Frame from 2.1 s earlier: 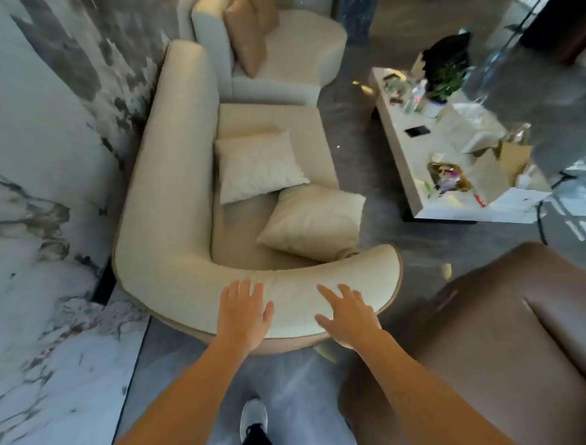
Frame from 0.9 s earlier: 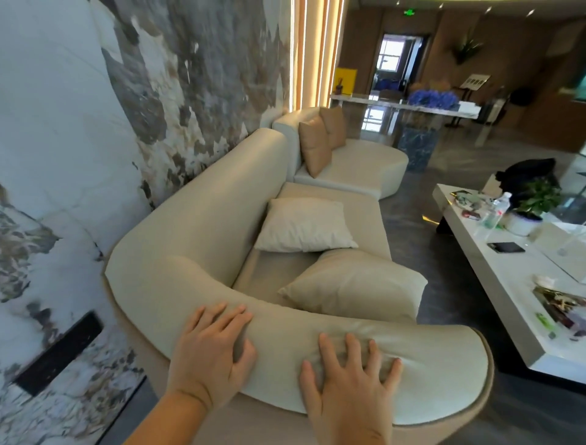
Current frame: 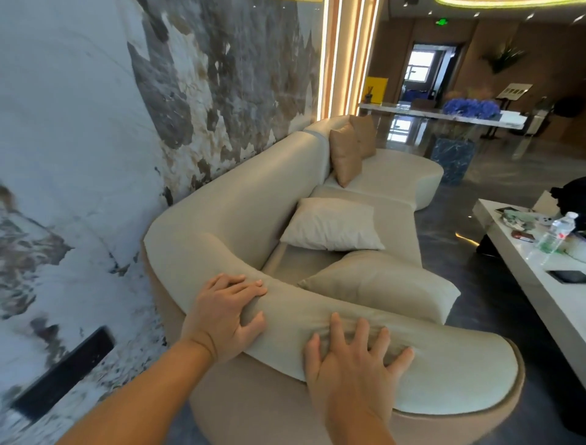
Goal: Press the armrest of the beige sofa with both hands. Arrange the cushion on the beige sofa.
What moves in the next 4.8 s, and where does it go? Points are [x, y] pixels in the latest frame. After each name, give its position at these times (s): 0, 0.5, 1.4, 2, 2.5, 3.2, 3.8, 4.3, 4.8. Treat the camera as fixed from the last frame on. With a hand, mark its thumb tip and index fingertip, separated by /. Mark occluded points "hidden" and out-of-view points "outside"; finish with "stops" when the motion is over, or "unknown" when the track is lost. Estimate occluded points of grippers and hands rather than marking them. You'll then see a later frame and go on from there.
beige square cushion: [385, 286] [385, 286] [385, 286] [385, 286] [339, 285] [262, 233] [278, 227] stops
beige square cushion: [333, 225] [333, 225] [333, 225] [333, 225] [333, 225] [333, 225] [333, 225] [335, 203] [312, 175]
left hand: [264, 312]/[264, 292] [249, 297]/[254, 280] [294, 275]/[270, 280] [335, 261]/[326, 261] [329, 259]/[324, 260] [273, 209]/[263, 208] [319, 203]/[303, 202] [335, 176]/[320, 179] [314, 170]/[302, 157]
right hand: [319, 333]/[335, 306] [301, 322]/[320, 303] [332, 302]/[341, 310] [407, 292]/[436, 292] [382, 291]/[401, 311] [288, 259]/[281, 267] [349, 219]/[361, 223] [351, 202]/[363, 216] [318, 186]/[322, 190]

